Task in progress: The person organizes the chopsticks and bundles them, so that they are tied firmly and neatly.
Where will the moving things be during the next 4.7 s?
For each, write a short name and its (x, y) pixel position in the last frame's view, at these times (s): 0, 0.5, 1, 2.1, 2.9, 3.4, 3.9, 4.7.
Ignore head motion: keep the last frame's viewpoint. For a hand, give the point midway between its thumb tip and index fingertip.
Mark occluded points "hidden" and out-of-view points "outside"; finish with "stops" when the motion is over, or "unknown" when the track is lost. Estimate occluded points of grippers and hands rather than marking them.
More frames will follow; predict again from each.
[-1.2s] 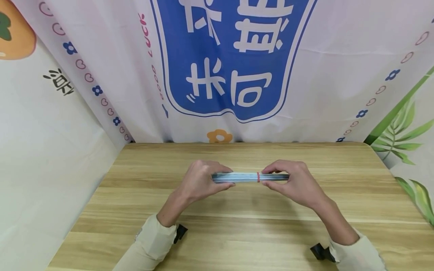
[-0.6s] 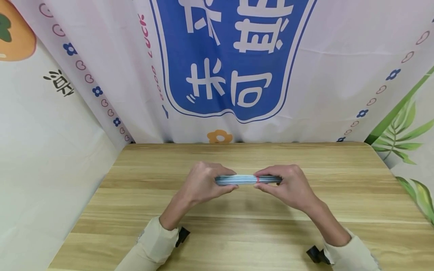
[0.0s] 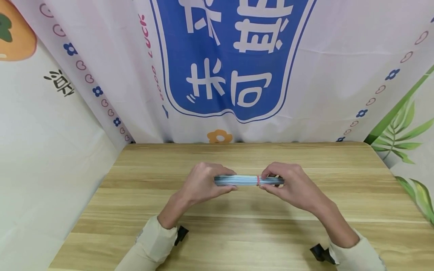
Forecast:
bundle of light blue chopsticks: (248, 181) (247, 178) (247, 180) (248, 182) (251, 181) (252, 182) (251, 184) (251, 190)
red rubber band: (258, 181) (258, 178) (255, 181) (253, 183) (246, 181) (248, 182) (249, 184) (249, 190)
left hand: (230, 182) (228, 181) (230, 182) (232, 183) (227, 183) (221, 183) (219, 186) (222, 189)
right hand: (255, 184) (253, 181) (248, 182) (245, 184) (267, 184) (275, 187) (275, 187) (272, 193)

